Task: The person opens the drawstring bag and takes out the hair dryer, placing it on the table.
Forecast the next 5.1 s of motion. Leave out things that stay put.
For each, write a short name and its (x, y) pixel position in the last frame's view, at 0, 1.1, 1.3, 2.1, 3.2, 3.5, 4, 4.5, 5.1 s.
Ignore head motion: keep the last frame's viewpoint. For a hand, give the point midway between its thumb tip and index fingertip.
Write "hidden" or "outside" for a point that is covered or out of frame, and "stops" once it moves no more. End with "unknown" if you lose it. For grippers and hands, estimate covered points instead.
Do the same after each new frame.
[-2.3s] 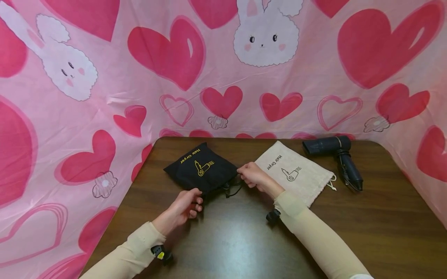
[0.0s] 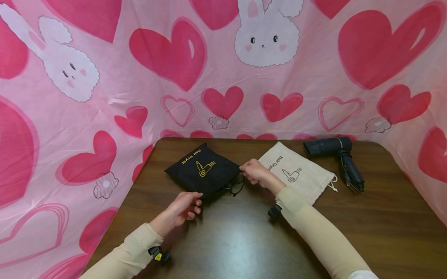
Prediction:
left hand: (201, 199) (209, 198) (211, 198) (209, 197) (213, 197) (212, 197) (210, 200) (205, 199) (206, 198)

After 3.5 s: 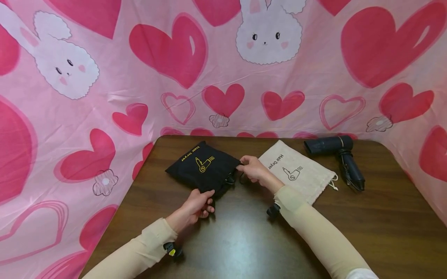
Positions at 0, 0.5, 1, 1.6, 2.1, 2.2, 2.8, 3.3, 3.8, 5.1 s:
left hand: (212, 195) (210, 198) (205, 197) (207, 196) (207, 198) (208, 199) (204, 206) (185, 159) (180, 148) (187, 156)
right hand: (237, 167) (239, 165) (241, 165) (243, 163) (244, 165) (244, 166) (243, 166) (243, 177) (237, 184) (233, 185)

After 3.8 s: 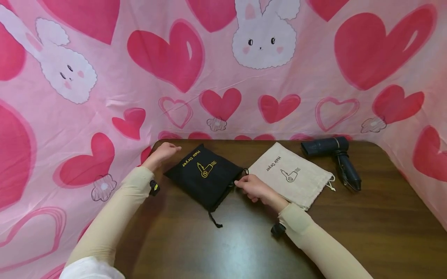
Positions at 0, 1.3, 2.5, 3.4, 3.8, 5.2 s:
left hand: (178, 151) (185, 160) stops
right hand: (236, 186) (232, 188) (235, 190) (236, 194) (238, 196) (231, 192)

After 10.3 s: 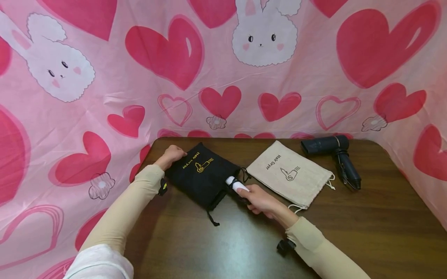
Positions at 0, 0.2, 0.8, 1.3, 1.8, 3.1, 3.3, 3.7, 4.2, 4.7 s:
white hair dryer with black cord: (234, 184) (235, 184) (236, 183) (237, 182) (237, 181) (238, 179) (238, 178) stops
right hand: (238, 196) (239, 195) (241, 195) (242, 195) (244, 196) (248, 197) stops

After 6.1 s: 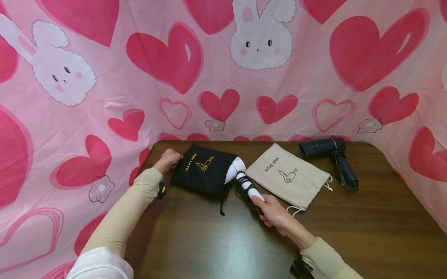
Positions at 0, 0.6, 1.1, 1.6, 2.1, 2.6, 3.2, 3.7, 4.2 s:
black drawstring bag: (203, 168) (203, 168) (201, 168) (200, 167) (198, 167) (194, 168) stops
left hand: (180, 159) (179, 159) (177, 159) (176, 159) (175, 158) (169, 159) (165, 158) (167, 158) (183, 160)
right hand: (253, 202) (254, 202) (255, 202) (257, 202) (259, 201) (262, 201) (263, 202) (261, 200) (256, 196)

